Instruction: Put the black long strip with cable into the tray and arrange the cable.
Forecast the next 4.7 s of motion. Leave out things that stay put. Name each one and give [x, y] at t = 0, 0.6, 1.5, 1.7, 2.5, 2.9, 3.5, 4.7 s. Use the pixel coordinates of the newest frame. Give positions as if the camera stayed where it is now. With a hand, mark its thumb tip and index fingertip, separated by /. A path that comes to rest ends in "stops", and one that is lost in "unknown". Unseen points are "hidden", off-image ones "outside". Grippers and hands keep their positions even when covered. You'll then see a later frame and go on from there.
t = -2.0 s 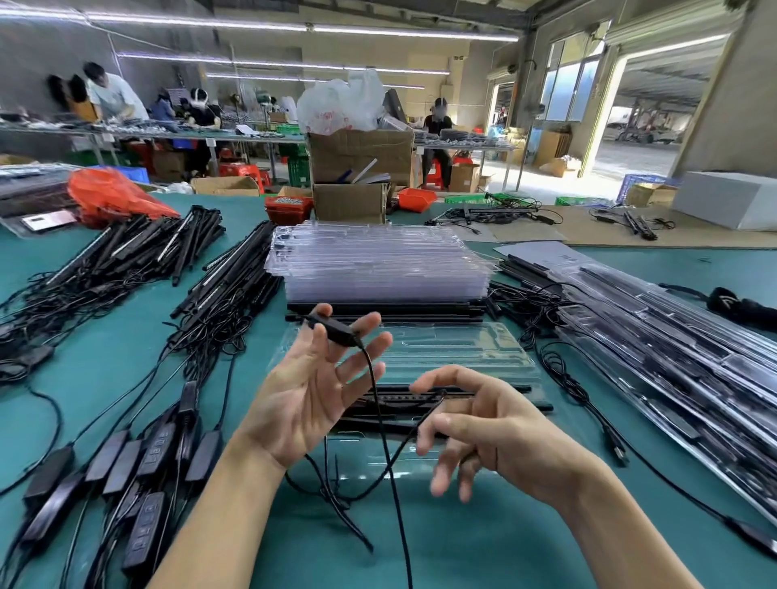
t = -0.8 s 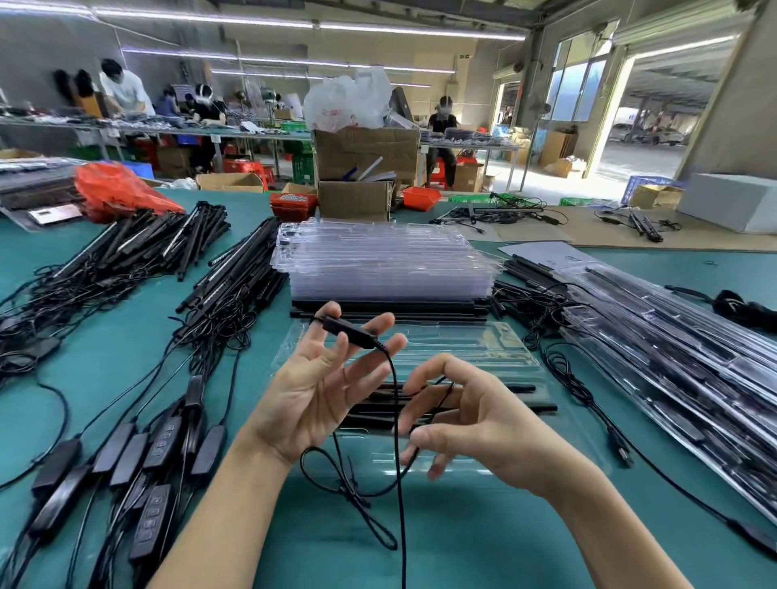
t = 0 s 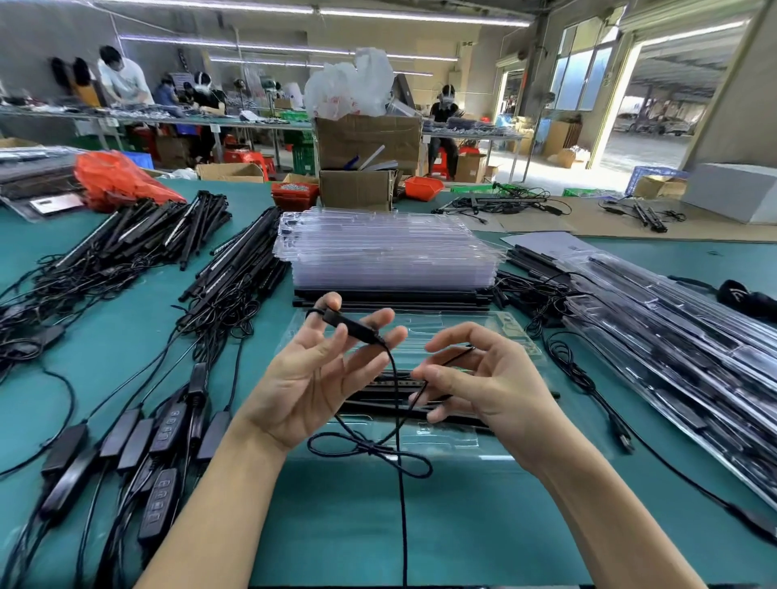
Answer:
black light strip cable with inline controller: [351, 325] [350, 328] [354, 322] [366, 319] [424, 316] [419, 329] [368, 289] [426, 442]
left hand: [354, 330]/[348, 304] [361, 333]/[357, 308] [368, 306]/[362, 309] [381, 301]/[378, 306] [404, 227]/[418, 280] [454, 362]/[466, 330] [382, 258]/[393, 310] [436, 436]/[425, 423]
right hand: [422, 371]/[428, 351] [411, 383]/[417, 371] [426, 389]/[426, 359] [413, 390]/[405, 374] [433, 352]/[438, 368] [426, 359]/[430, 369] [503, 334]/[498, 359] [542, 349]/[533, 315]

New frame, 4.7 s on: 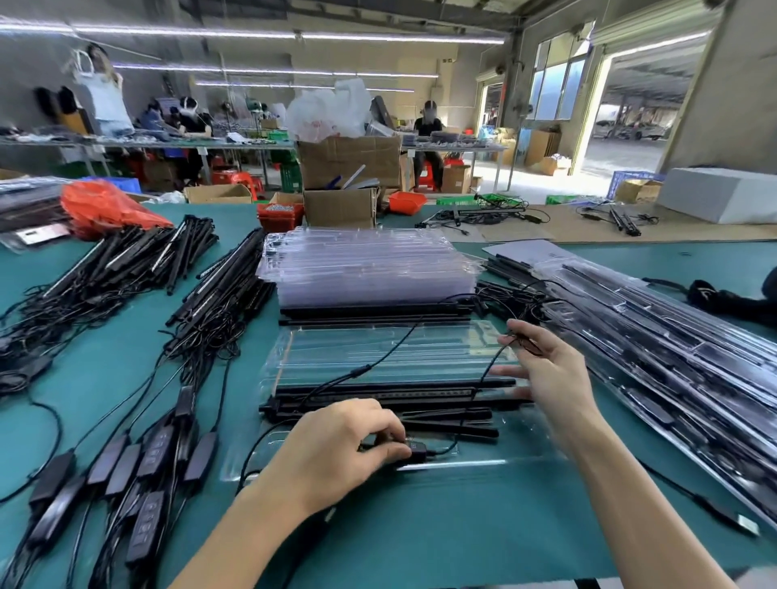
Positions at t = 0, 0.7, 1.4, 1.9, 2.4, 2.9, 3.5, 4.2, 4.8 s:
left hand: [413, 447]/[404, 434] [412, 454]/[414, 460] [435, 433]/[398, 424] [354, 366]/[333, 346] [367, 343]/[365, 337] [428, 361]/[425, 348] [426, 365]/[421, 354] [413, 348]/[408, 347] [441, 331]/[440, 336]
right hand: [516, 357]/[505, 324] [510, 360]/[492, 344] [513, 367]/[492, 349] [527, 355]/[529, 329] [501, 343]/[510, 341] [447, 369]/[457, 360] [443, 363]/[442, 373] [462, 388]/[446, 394] [446, 350]/[446, 337]

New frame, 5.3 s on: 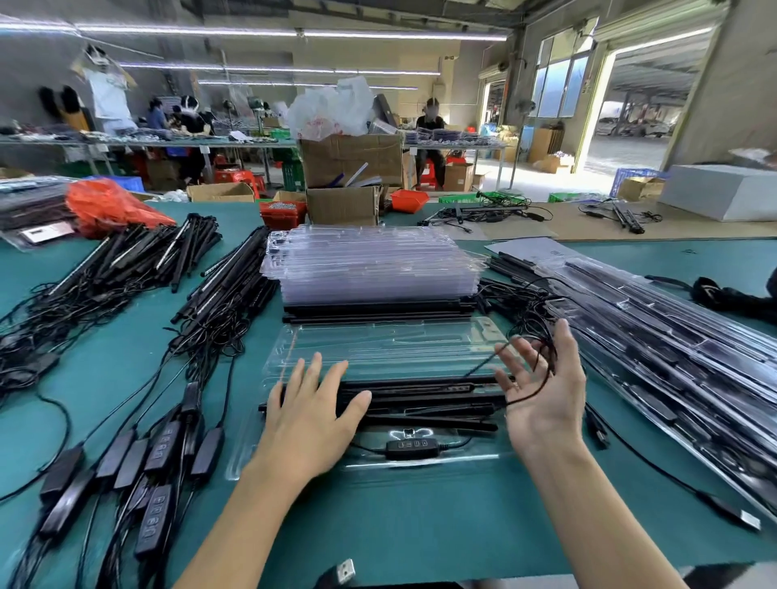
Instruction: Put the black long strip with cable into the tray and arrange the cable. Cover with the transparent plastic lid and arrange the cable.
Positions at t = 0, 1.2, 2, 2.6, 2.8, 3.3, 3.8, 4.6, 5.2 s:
left hand: [363, 388]/[343, 355] [345, 378]/[335, 356] [334, 387]/[329, 351] [335, 385]/[328, 349] [335, 385]/[328, 350] [338, 387]/[328, 350] [300, 357]/[266, 346] [232, 317]/[252, 341] [286, 381]/[327, 391]
right hand: [549, 323]/[534, 335] [579, 338]/[561, 331] [529, 341]/[490, 360] [465, 415]/[491, 414] [460, 425]/[511, 425] [470, 394]/[448, 366] [468, 397]/[459, 369] [466, 403]/[474, 385] [461, 411]/[521, 418]

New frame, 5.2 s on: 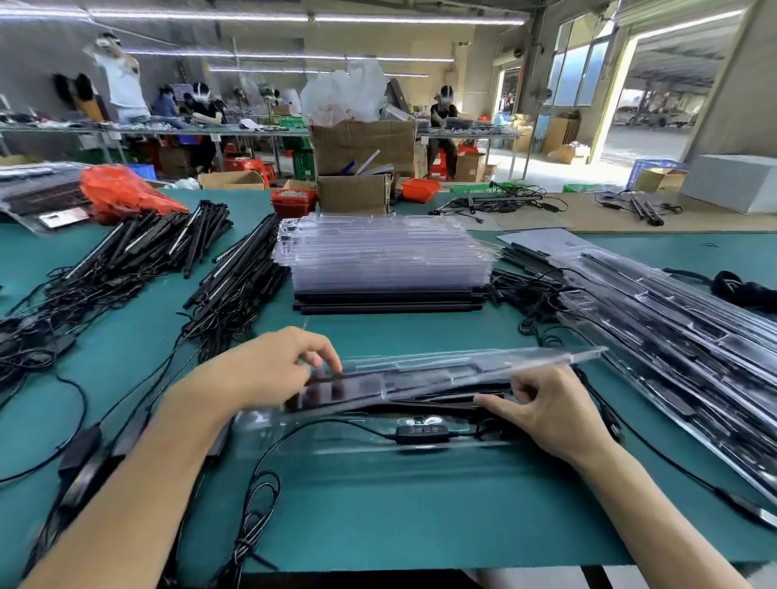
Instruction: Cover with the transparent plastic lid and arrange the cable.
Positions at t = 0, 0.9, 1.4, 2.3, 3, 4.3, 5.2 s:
black light strip cable with inline controller: [421, 434] [417, 425] [414, 410] stops
left hand: [301, 365]/[341, 376] [394, 381]/[356, 337] [392, 390]/[359, 347] [394, 392]/[375, 353] [419, 392]/[405, 358] [413, 396]/[400, 369] [409, 398]/[386, 371]
right hand: [476, 399]/[537, 407] [493, 408]/[510, 413] [487, 406]/[544, 369] [541, 404]/[534, 369] [530, 379]/[533, 382] [547, 385]/[556, 403] [540, 383]/[536, 389]

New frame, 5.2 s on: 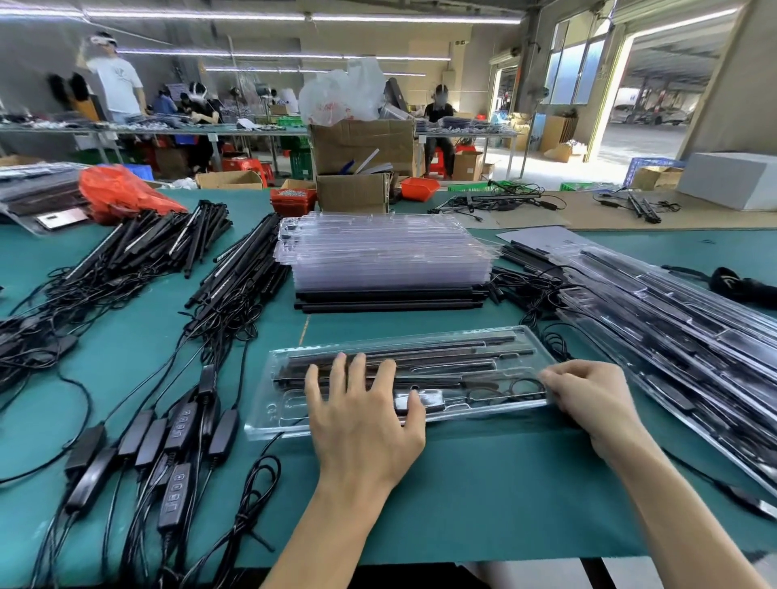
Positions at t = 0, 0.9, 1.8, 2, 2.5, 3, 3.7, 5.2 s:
black light strip cable with inline controller: [420, 402] [419, 407] [430, 413] [433, 412] [435, 415] [435, 415] [435, 403] [434, 404]
clear plastic clamshell tray with lid: [410, 380] [411, 385] [423, 388] [424, 387] [425, 388] [425, 388] [428, 376] [424, 377]
left hand: [414, 395]/[390, 369] [390, 384]/[371, 348] [410, 393]/[390, 371] [410, 397]/[389, 361] [410, 400]/[388, 369] [412, 397]/[390, 364] [344, 421]/[289, 405] [314, 325]/[303, 300]
right hand: [543, 379]/[539, 385] [466, 379]/[496, 390] [415, 392]/[439, 361] [416, 396]/[440, 360] [415, 397]/[450, 349] [414, 396]/[446, 354] [422, 381]/[442, 352] [422, 378]/[443, 352]

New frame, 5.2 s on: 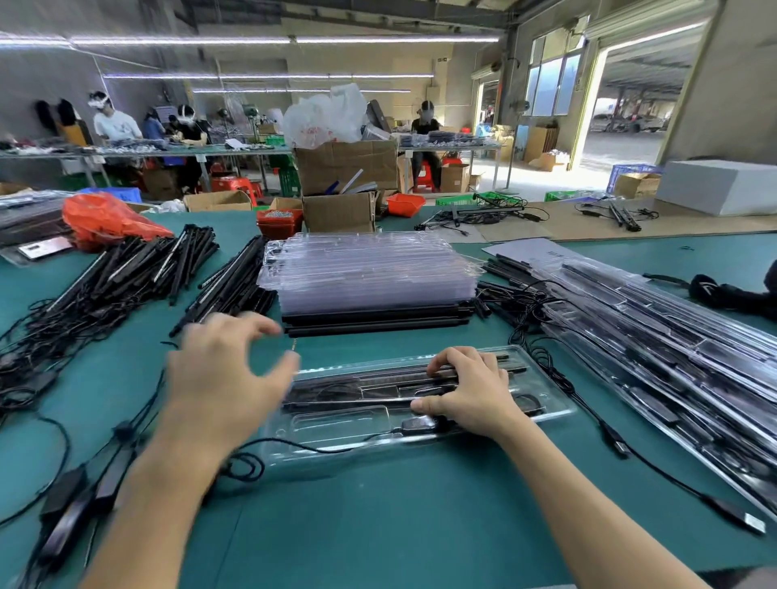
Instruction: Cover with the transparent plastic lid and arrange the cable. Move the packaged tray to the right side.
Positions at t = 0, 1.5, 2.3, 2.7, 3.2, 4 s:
black light strip cable with inline controller: [421, 425] [413, 371] [553, 259] [597, 260] [607, 292] [609, 289]
clear plastic clamshell tray with lid: [410, 398] [421, 353] [577, 255] [620, 272] [618, 292] [629, 291]
left hand: [295, 353]/[283, 328] [375, 395]/[378, 370] [343, 386]/[329, 375] [348, 393]/[338, 395] [351, 394]/[342, 398] [351, 396]/[343, 410]
right hand: [408, 400]/[429, 371] [407, 364]/[402, 374] [567, 254]/[561, 268] [609, 246]/[613, 271] [595, 284]/[591, 294] [581, 291]/[570, 290]

